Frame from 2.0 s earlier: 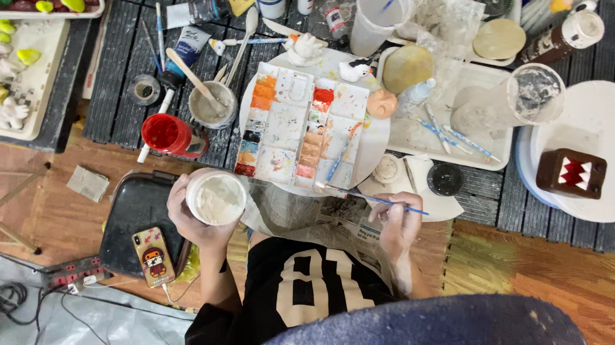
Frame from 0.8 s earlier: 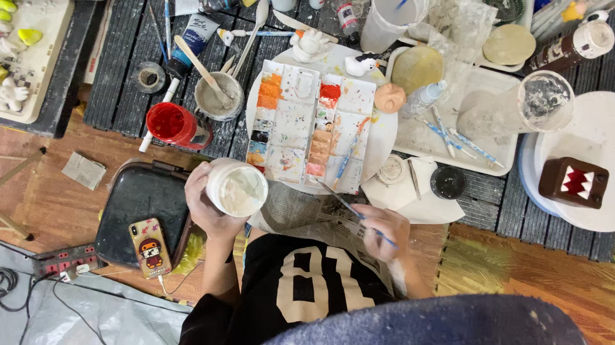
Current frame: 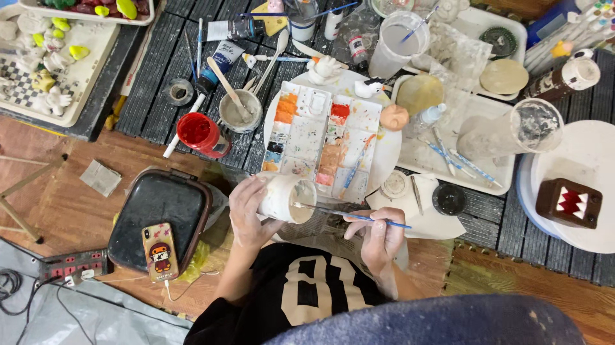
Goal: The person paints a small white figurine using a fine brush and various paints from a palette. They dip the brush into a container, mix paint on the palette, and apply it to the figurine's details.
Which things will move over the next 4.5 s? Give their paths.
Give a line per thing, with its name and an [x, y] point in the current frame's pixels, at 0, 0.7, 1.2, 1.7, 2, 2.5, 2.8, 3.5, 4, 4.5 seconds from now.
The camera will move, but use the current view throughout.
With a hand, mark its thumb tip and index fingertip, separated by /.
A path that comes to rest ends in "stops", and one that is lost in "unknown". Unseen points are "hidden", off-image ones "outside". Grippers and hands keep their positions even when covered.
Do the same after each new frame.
white paint jar: [286, 198] [287, 199] [289, 199] [290, 199] [289, 197] [255, 191] [250, 191] [256, 193] [274, 203] [283, 204]
blue-handled fine paintbrush: [354, 217] [345, 203] [348, 206] [343, 203] [341, 204] [372, 196] [373, 206] [355, 214] [351, 230] [341, 228]
left hand: [291, 210]/[263, 189] [292, 209]/[264, 191] [295, 212]/[266, 190] [292, 207]/[267, 189] [289, 205]/[266, 188] [270, 200]/[229, 185] [267, 199]/[223, 185] [269, 202]/[230, 186] [288, 213]/[250, 187] [295, 214]/[260, 187]
right hand: [381, 221]/[376, 212] [379, 203]/[368, 197] [375, 207]/[367, 206] [371, 203]/[363, 200] [370, 202]/[360, 198] [396, 198]/[387, 198] [389, 211]/[387, 206] [367, 226]/[369, 221] [374, 243]/[377, 234] [357, 243]/[368, 236]

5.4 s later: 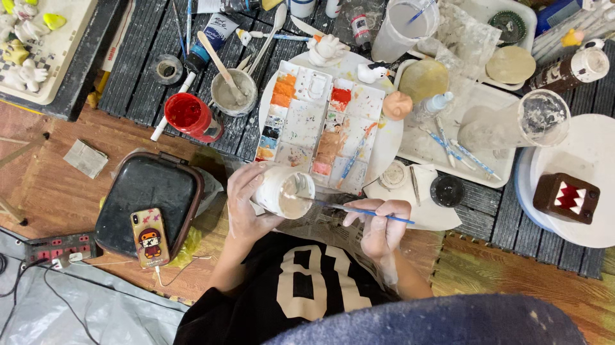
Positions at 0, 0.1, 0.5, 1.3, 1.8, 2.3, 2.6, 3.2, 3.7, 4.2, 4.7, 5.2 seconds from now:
white paint jar: [284, 192] [285, 192] [286, 190] [280, 190] [286, 193] [292, 197] [285, 193] [261, 185] [263, 185] [265, 185] [267, 192] [285, 199]
blue-handled fine paintbrush: [356, 210] [354, 205] [352, 209] [357, 199] [341, 222] [349, 214] [356, 213] [374, 193] [368, 198] [367, 208] [393, 211] [330, 220]
left hand: [291, 206]/[261, 177] [290, 206]/[261, 177] [292, 205]/[262, 177] [287, 202]/[259, 175] [287, 210]/[271, 178] [290, 211]/[275, 183] [283, 206]/[265, 179] [263, 199]/[238, 172] [267, 198]/[240, 173] [268, 199]/[242, 173] [280, 205]/[247, 174] [289, 213]/[268, 182]
right hand: [380, 217]/[382, 209] [380, 217]/[383, 208] [378, 215]/[380, 206] [388, 202]/[384, 198] [352, 224]/[356, 227] [358, 216]/[361, 213] [377, 219]/[380, 212] [391, 199]/[393, 193] [383, 205]/[384, 199] [377, 214]/[380, 213] [411, 220]/[409, 214] [331, 223]/[338, 221]

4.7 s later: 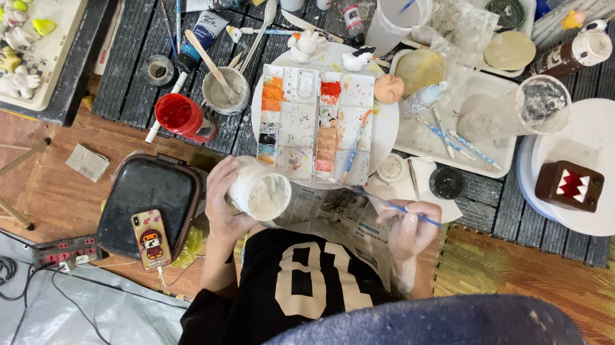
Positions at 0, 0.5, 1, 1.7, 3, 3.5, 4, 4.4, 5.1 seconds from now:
white paint jar: [259, 190] [278, 197] [275, 193] [263, 187] [262, 189] [262, 191] [265, 190] [272, 193] [278, 191]
blue-handled fine paintbrush: [390, 204] [324, 216] [346, 206] [372, 207] [389, 226] [418, 172] [415, 213] [349, 232] [326, 212]
left hand: [274, 202]/[236, 173] [284, 210]/[259, 180] [279, 206]/[253, 177] [272, 199]/[240, 171] [271, 201]/[240, 174] [272, 201]/[239, 176] [276, 201]/[243, 172] [283, 210]/[255, 169] [278, 214]/[266, 168]
right hand: [408, 213]/[407, 206] [325, 219]/[331, 218] [363, 210]/[362, 204] [383, 216]/[383, 208] [396, 223]/[391, 231] [378, 185]/[390, 196] [419, 248]/[418, 221] [380, 253]/[370, 241] [332, 223]/[331, 218]

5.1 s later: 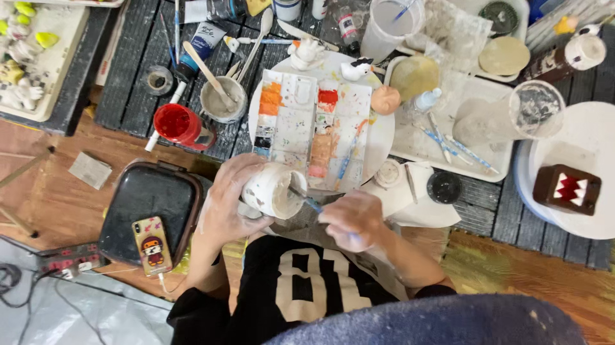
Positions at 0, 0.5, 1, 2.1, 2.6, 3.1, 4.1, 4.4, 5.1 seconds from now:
white paint jar: [274, 190] [257, 182] [224, 192] [251, 191] [247, 194] [256, 204] [322, 205] [325, 200] [329, 202]
blue-handled fine paintbrush: [322, 211] [343, 204] [390, 200] [362, 215] [428, 216] [426, 158] [390, 164] [393, 143] [388, 138]
white jar lid: [388, 173] [388, 173] [388, 173] [388, 173] [388, 173] [396, 168] [368, 204] stops
left hand: [274, 213]/[262, 167] [258, 206]/[242, 158] [237, 207]/[198, 174] [258, 209]/[231, 174] [261, 208]/[226, 179] [276, 220]/[235, 187] [320, 234]/[325, 182] [322, 231]/[329, 179] [331, 233]/[334, 176]
right hand: [327, 221]/[326, 216] [373, 218]/[358, 205] [418, 210]/[406, 202] [373, 226]/[371, 221] [409, 219]/[408, 218] [374, 177]/[396, 181] [359, 209]/[384, 190] [361, 202]/[385, 183] [365, 204]/[385, 189]

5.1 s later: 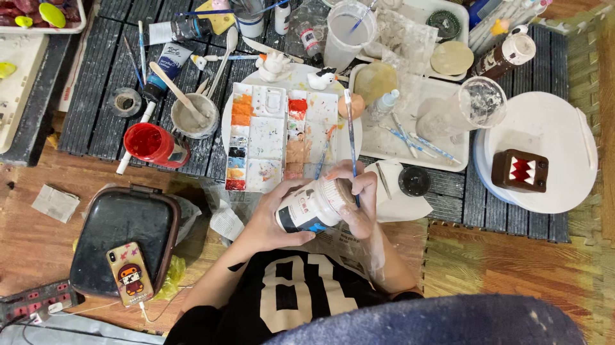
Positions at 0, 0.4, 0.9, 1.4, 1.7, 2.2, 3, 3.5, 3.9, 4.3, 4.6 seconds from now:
white paint jar: [307, 208] [307, 205] [271, 204] [277, 204] [300, 209] [306, 213] [350, 230] [348, 235] [377, 229] [430, 202] [425, 200]
blue-handled fine paintbrush: [352, 144] [358, 146] [392, 165] [450, 178] [409, 206] [361, 162] [384, 176] [386, 182] [426, 203] [487, 178] [458, 185]
white jar lid: [339, 196] [338, 191] [362, 178] stops
black jar lid: [414, 180] [414, 180] [414, 180] [413, 183] [379, 205] [336, 202] [383, 220] [379, 235] [409, 227] [452, 206] [442, 201]
left hand: [310, 237]/[309, 184] [308, 235]/[307, 182] [274, 233]/[263, 180] [279, 232]/[269, 180] [298, 238]/[293, 186] [309, 239]/[308, 187] [347, 239]/[360, 200] [343, 254]/[356, 212] [371, 246]/[371, 199] [368, 191]/[373, 172] [364, 203]/[374, 178]
right hand: [339, 205]/[355, 190] [344, 201]/[360, 186] [362, 187]/[383, 186] [400, 191]/[428, 196] [366, 210]/[400, 207] [329, 221]/[360, 200] [380, 224]/[392, 204] [363, 247]/[393, 216] [397, 219]/[421, 222] [438, 189]/[455, 203] [426, 189]/[445, 197]

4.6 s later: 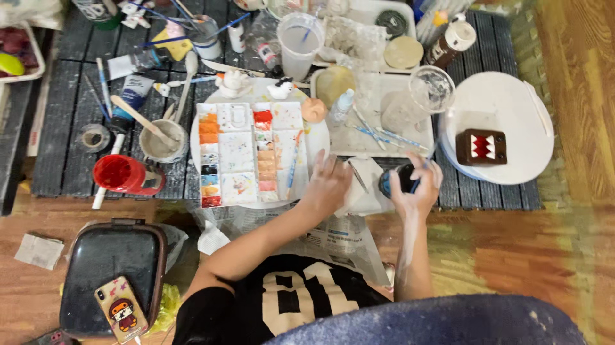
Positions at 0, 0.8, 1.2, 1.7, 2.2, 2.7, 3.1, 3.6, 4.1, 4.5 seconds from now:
blue-handled fine paintbrush: [423, 161] [209, 141] [67, 127] [112, 160] [183, 142] [195, 146] [197, 148] [193, 154] [198, 169] [187, 192]
white jar lid: [334, 170] [111, 169] [99, 172] [128, 173] [175, 164] [173, 183] [183, 186] [185, 197] [195, 209] [190, 231]
red paint jar: [127, 175] [125, 191] [146, 195] [169, 200] [182, 185] hidden hidden hidden hidden hidden
left hand: [339, 195]/[344, 169] [137, 180]/[75, 173] [142, 170]/[99, 160] [185, 201]/[153, 174] [208, 189]/[158, 159] [203, 193]/[159, 165] [205, 205]/[176, 174] [213, 212]/[183, 180] [218, 205]/[189, 180] [201, 219]/[179, 199]
right hand: [395, 170]/[413, 175] [127, 194]/[98, 146] [90, 193]/[76, 167] [112, 202]/[106, 175] [150, 183]/[162, 154] [144, 220]/[158, 172] [155, 221]/[149, 180] [163, 235]/[150, 187] [169, 238]/[161, 206] [169, 245]/[164, 231]

